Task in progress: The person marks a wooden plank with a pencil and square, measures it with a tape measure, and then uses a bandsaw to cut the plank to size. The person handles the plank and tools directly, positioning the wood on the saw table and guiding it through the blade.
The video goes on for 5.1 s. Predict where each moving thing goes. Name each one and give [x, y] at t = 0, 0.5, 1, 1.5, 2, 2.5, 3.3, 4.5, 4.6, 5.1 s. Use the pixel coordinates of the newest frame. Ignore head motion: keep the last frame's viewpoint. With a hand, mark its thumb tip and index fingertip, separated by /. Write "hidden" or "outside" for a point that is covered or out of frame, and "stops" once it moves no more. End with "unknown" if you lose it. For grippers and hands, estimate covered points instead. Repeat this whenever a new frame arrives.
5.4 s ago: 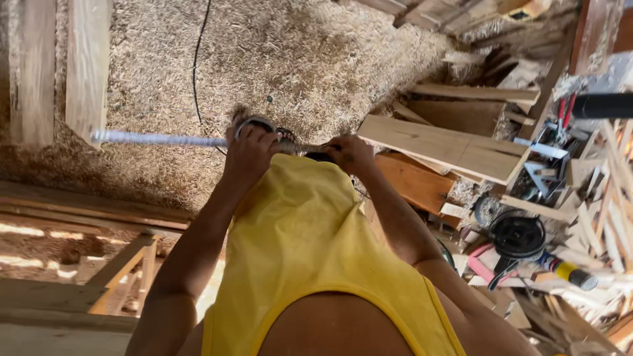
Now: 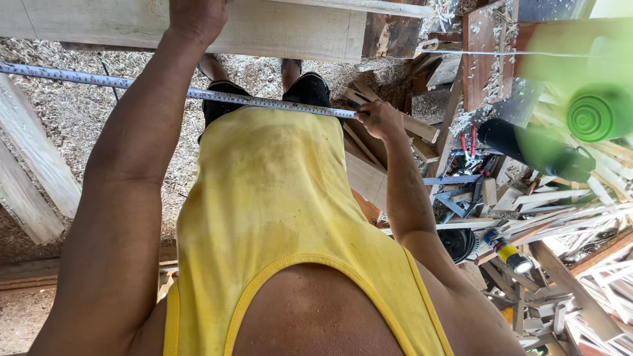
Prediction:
tape measure: [364, 117] [367, 114] [363, 112] [355, 121] [307, 187] [352, 190] [423, 198] [442, 185] stops
thin pale wooden strip: hidden hidden hidden outside outside [310, 90] [431, 166] [435, 149] stops
right hand: [356, 117]/[358, 115] [360, 115]/[362, 112] [356, 113]/[358, 111] [345, 117]/[349, 111] [299, 176]/[302, 168] [359, 195]/[355, 174] [415, 187]/[432, 195] outside outside outside

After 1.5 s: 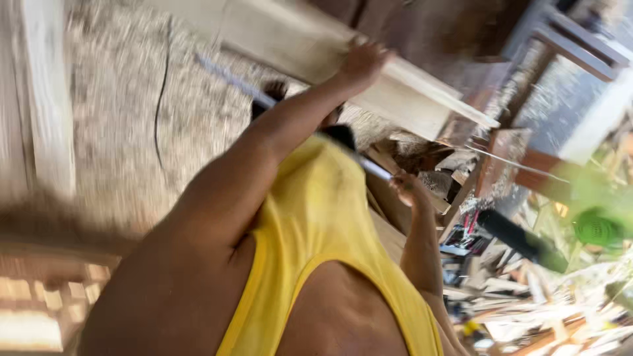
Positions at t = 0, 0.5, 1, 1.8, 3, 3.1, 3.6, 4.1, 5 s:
tape measure: [398, 182] [346, 224] [385, 237] [428, 260] [444, 253] stops
thin pale wooden strip: [371, 57] [353, 39] [381, 148] [448, 235] [457, 223] stops
left hand: [376, 56]/[384, 46] [369, 46]/[374, 32] [335, 123]/[339, 116] [426, 227]/[440, 222] [445, 138]/[431, 134] [442, 138]/[428, 137] [436, 140]/[425, 140] [443, 136]/[436, 136] [199, 6]/[201, 15]
right hand: [389, 176]/[392, 172] [342, 213]/[343, 207] [390, 245]/[387, 225] [424, 250]/[434, 260] [492, 115]/[493, 113] [493, 117]/[491, 118] [491, 118]/[488, 118] [495, 116]/[493, 115] [432, 142]/[444, 144]

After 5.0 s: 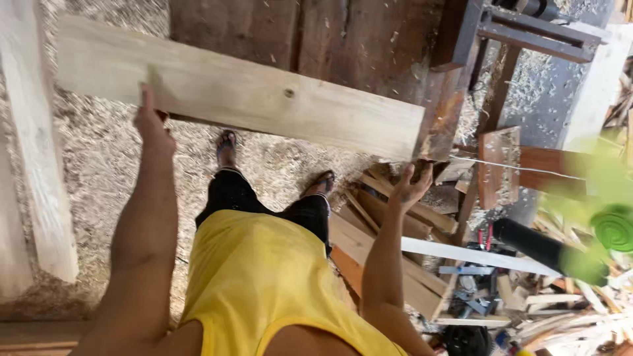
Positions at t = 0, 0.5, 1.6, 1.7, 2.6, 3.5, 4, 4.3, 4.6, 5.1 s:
wide pale wooden plank with a knot: [242, 93] [214, 72] [191, 0] outside outside outside outside outside outside outside
left hand: [141, 83]/[150, 90] [122, 45]/[131, 46] outside outside outside outside outside outside outside outside
right hand: [416, 164]/[429, 164] [368, 130]/[394, 116] [341, 70]/[357, 54] [341, 69]/[358, 54] [342, 63]/[359, 48] [357, 62]/[359, 45] [358, 64]/[360, 47] [356, 73]/[358, 55] [355, 73]/[358, 56] [358, 63]/[360, 46]

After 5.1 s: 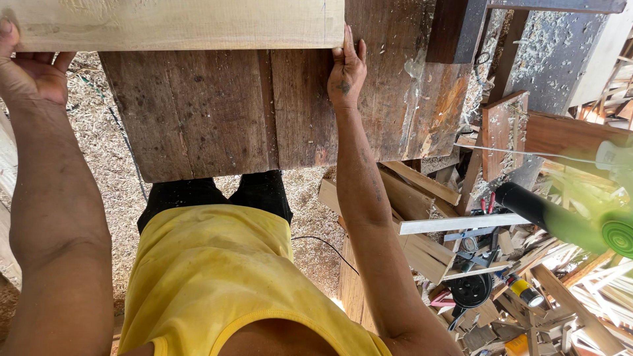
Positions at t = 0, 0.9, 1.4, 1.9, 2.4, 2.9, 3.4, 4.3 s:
wide pale wooden plank with a knot: [121, 18] [121, 27] [120, 25] [118, 10] [115, 14] [119, 25] [119, 23] [111, 2]
left hand: [4, 12]/[21, 1] [16, 37]/[19, 22] [17, 37]/[21, 24] outside [2, 20]/[7, 10] [13, 40]/[20, 27] [11, 32]/[18, 21] [1, 10]/outside
right hand: [341, 47]/[341, 27] [342, 67]/[342, 43] [341, 64]/[341, 44] [340, 47]/[340, 26] [344, 58]/[342, 34] [340, 68]/[340, 48] [340, 64]/[341, 43] [341, 45]/[343, 25]

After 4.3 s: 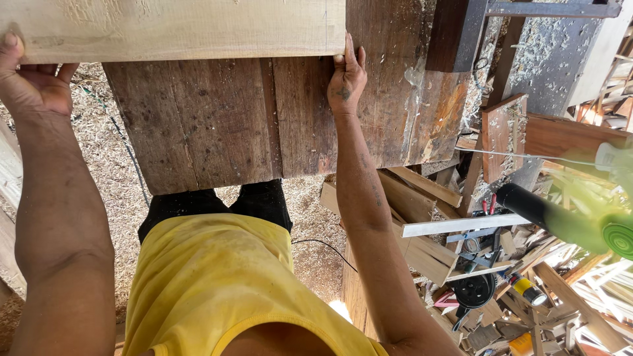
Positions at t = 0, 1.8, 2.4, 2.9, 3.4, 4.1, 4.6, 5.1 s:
wide pale wooden plank with a knot: [119, 21] [116, 16] [121, 19] [119, 18] [114, 6] [117, 14] outside outside
left hand: [14, 33]/[23, 20] outside outside outside [5, 18]/[4, 3] [22, 38]/[26, 23] [1, 3]/outside outside
right hand: [342, 54]/[344, 34] [348, 31]/[345, 10] [348, 29]/[345, 7] [350, 27]/[345, 4] [302, 64]/[314, 45] [239, 42]/[242, 19] [229, 17]/outside [228, 5]/outside

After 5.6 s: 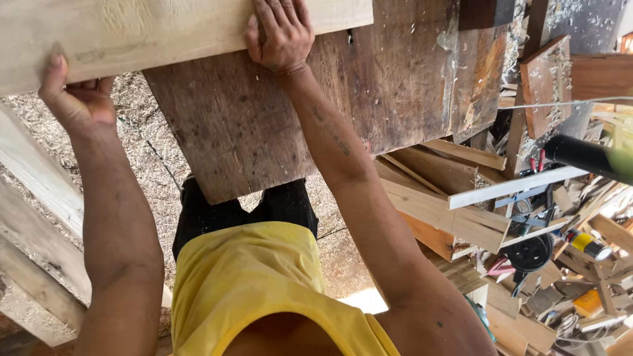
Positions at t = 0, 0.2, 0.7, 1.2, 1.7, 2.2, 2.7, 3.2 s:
wide pale wooden plank with a knot: [136, 21] [134, 5] [132, 3] [136, 9] [132, 1] [142, 23] [135, 10] [130, 2]
left hand: [56, 45]/[61, 35] [49, 40]/[54, 27] [46, 28]/[55, 22] [55, 47]/[62, 44] [47, 39]/[55, 29] [64, 62]/[69, 52] [51, 43]/[62, 40] [46, 34]/[56, 28]
right hand: [255, 15]/outside [253, 11]/outside [254, 1]/outside [261, 7]/outside [257, 2]/outside [265, 22]/outside [262, 7]/outside outside

